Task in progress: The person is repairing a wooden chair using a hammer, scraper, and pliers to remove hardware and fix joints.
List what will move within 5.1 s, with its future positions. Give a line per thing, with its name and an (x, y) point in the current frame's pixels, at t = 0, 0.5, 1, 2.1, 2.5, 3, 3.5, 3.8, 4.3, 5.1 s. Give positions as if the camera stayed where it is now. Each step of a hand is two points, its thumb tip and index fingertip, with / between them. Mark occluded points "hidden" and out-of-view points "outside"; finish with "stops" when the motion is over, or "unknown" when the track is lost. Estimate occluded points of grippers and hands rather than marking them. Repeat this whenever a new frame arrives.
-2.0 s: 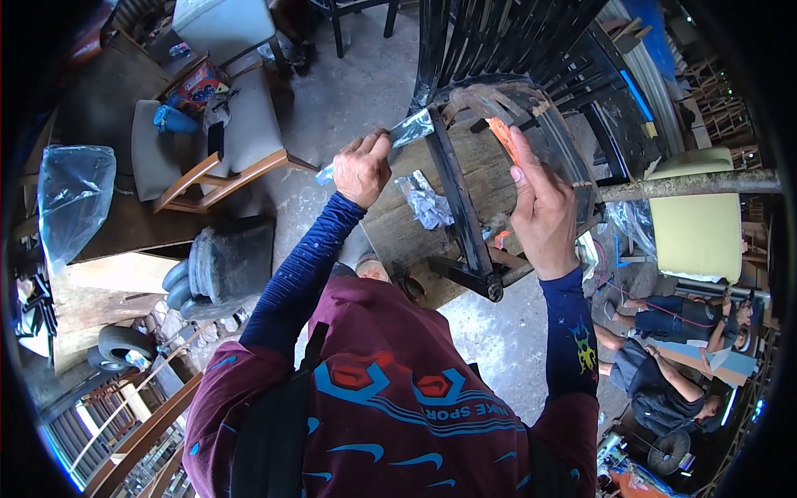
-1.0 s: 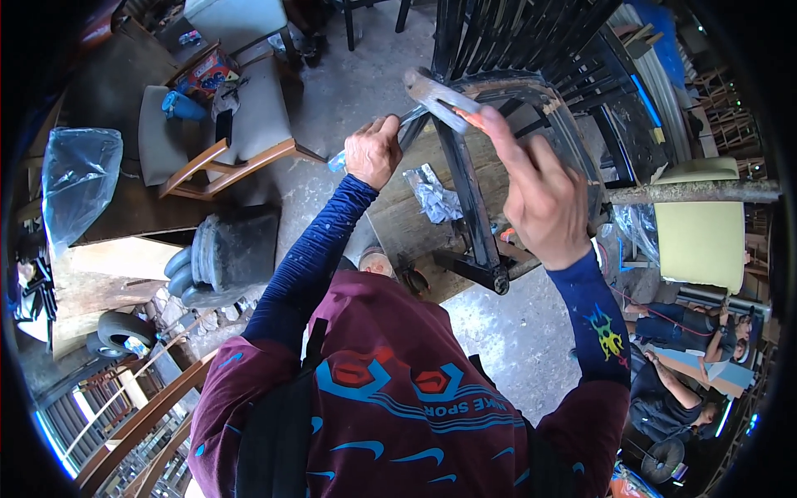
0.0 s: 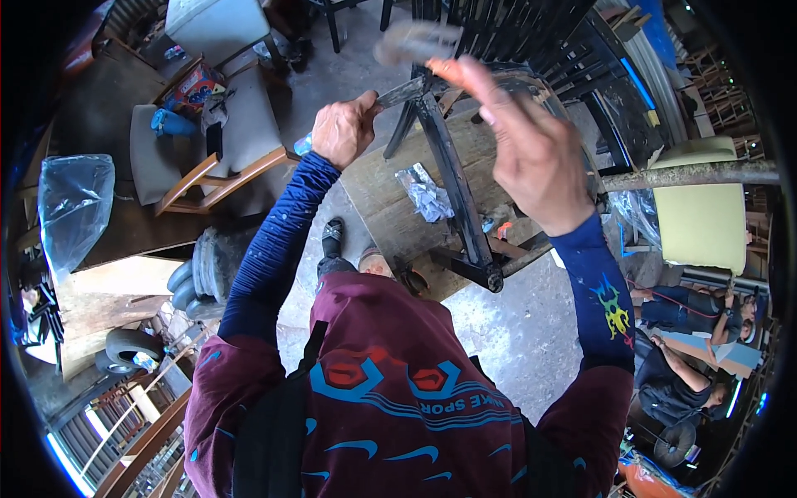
claw hammer with orange and black handle: (445, 70) (489, 91) (446, 117) (402, 266) (415, 312) (386, 240) (316, 92) (293, 3) (330, 119) (328, 202)
metal scraper with blue handle: (371, 107) (380, 86) (348, 131) (390, 210) (455, 177) (464, 168) stops
left hand: (377, 107)/(368, 109) (377, 89)/(372, 86) (348, 143)/(349, 143) (382, 218)/(385, 213) (438, 180)/(444, 171) (392, 199)/(395, 210) (305, 38)/(311, 43) outside (266, 67)/(293, 40) (207, 239)/(204, 241)
right hand: (502, 125)/(464, 66) (497, 119)/(495, 86) (421, 145)/(432, 118) (396, 280)/(401, 289) (411, 331)/(413, 336) (381, 257)/(381, 271) (321, 141)/(332, 147) (282, 35)/(293, 34) (314, 114)/(312, 114) (318, 182)/(326, 188)

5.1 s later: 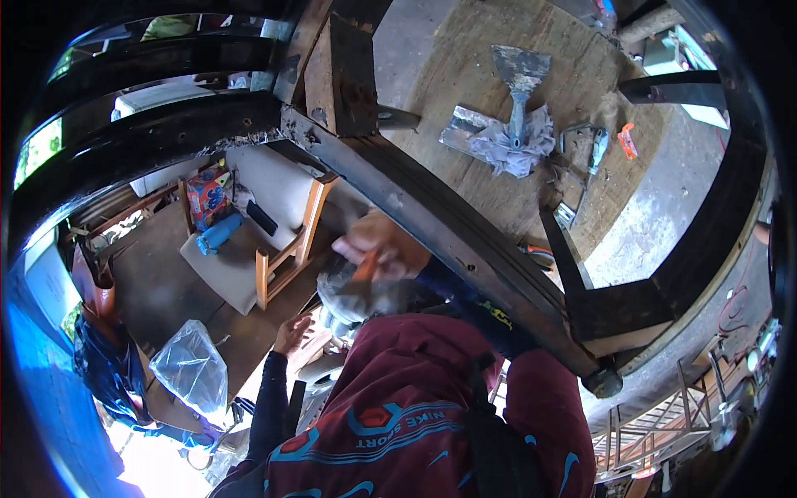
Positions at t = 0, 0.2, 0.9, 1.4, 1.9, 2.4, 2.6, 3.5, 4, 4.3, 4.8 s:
claw hammer with orange and black handle: (365, 271) (401, 234) (490, 144) (483, 109) (474, 69) hidden hidden (473, 146) (473, 110) stops
left hand: (309, 319)/(311, 314) (329, 319)/(330, 312) (340, 294)/(351, 296) (344, 294)/(349, 291) (360, 318)/(361, 314) (347, 300)/(349, 294) (351, 308)/(353, 303) (362, 317)/(369, 310) (343, 319)/(349, 308) (325, 294)/(330, 285) (380, 369)/(382, 358)
right hand: (336, 263)/(352, 257) (369, 235)/(381, 232) (476, 164)/(486, 166) (463, 61)/(458, 42) (445, 51)/(447, 40) (448, 55)/(454, 45) (434, 64)/(440, 55) (481, 139)/(482, 132) (491, 248)/(490, 241) (555, 257)/(559, 250) (541, 141)/(540, 134)

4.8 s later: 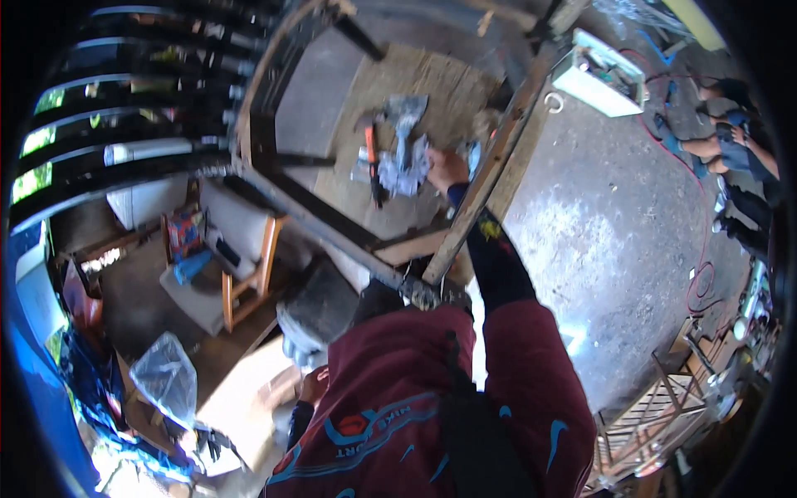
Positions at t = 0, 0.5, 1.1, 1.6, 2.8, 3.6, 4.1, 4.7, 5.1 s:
pliers with orange and black handles: hidden hidden (362, 269) (274, 218) (286, 186) (301, 169) (298, 169) (278, 207) (314, 168)
left hand: (326, 373)/(328, 364) (355, 386)/(355, 379) (355, 345)/(353, 337) (290, 259)/(286, 238) (43, 160)/(54, 136) unknown
right hand: (434, 161)/(432, 155) (444, 262)/(448, 251) (364, 283)/(378, 283) (288, 231)/(287, 210) (277, 205)/(288, 192) (293, 199)/(299, 179) (277, 195)/(302, 185) (269, 218)/(285, 220) (298, 196)/(315, 182)

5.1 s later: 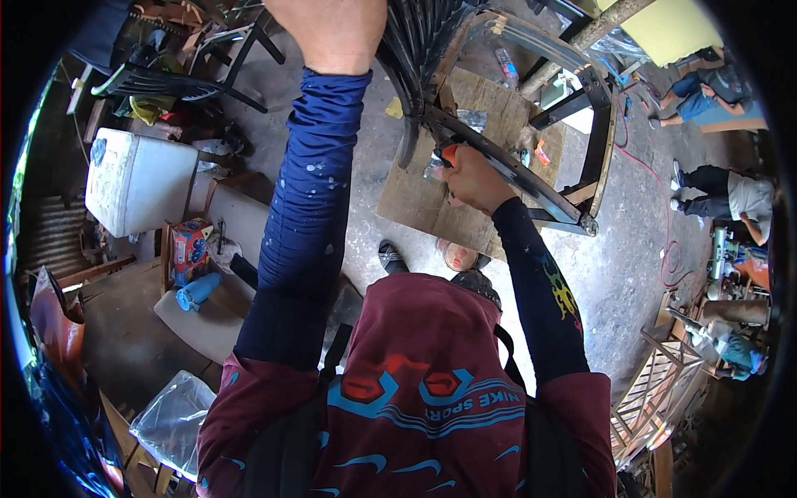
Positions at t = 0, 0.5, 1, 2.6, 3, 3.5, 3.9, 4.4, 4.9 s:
pliers with orange and black handles: (446, 152) (444, 139) (416, 166) (432, 155) (430, 154) (381, 164) (391, 245) (421, 185) (432, 156)
right hand: (440, 172)/(451, 163) (439, 150)/(461, 150) (403, 167)/(399, 187) (424, 169)/(429, 175) (416, 165)/(433, 183) (365, 157)/(361, 182) (379, 249)/(382, 248) (419, 185)/(412, 191) (426, 170)/(424, 171)

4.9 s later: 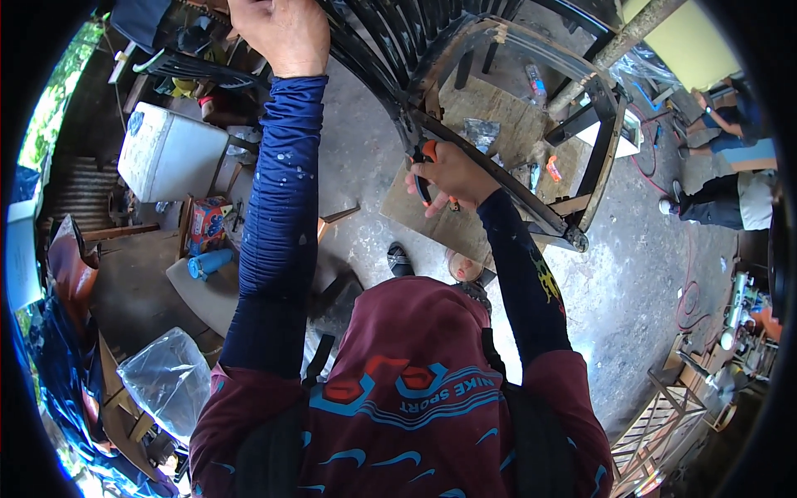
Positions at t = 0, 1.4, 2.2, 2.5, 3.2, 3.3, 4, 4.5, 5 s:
pliers with orange and black handles: (421, 156) (389, 200) (414, 159) (396, 149) (405, 202) (412, 182) (432, 149) (420, 158) (402, 164)
right hand: (412, 168)/(414, 170) (380, 207)/(381, 210) (398, 159)/(406, 179) (370, 144)/(373, 160) (396, 211)/(392, 211) (402, 195)/(401, 191) (424, 163)/(440, 160) (402, 162)/(418, 187) (394, 159)/(390, 176)

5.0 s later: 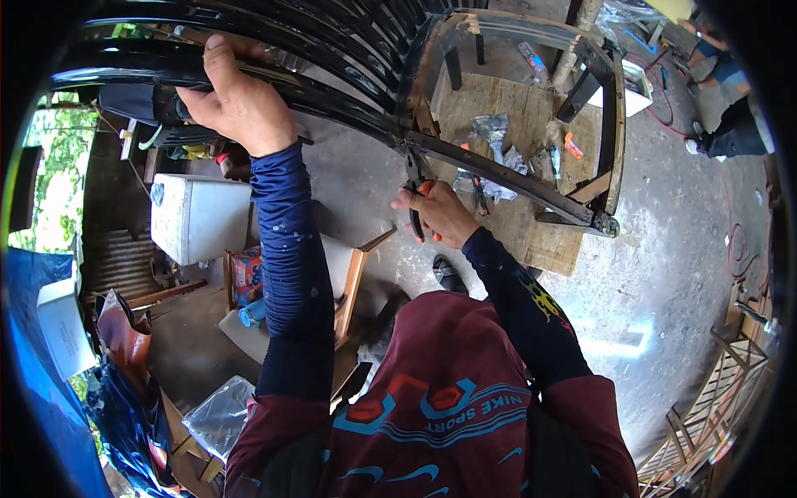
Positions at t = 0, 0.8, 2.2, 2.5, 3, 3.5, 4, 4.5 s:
pliers with orange and black handles: (416, 186) (396, 187) (469, 164) (559, 149) (532, 171) (502, 208) (426, 187) (410, 173)
left hand: (219, 41)/(221, 45) (180, 58)/(193, 56) (268, 72)/(267, 73) (403, 137)/(379, 139) (396, 143)/(381, 146) (135, 82)/(138, 86) (141, 14)/(160, 18) (136, 15)/(156, 23)
right hand: (406, 183)/(407, 199) (407, 176)/(362, 182) (462, 185)/(461, 151) (557, 158)/(547, 126) (549, 176)/(528, 150) (507, 208)/(467, 203) (410, 188)/(412, 200) (389, 174)/(395, 188)

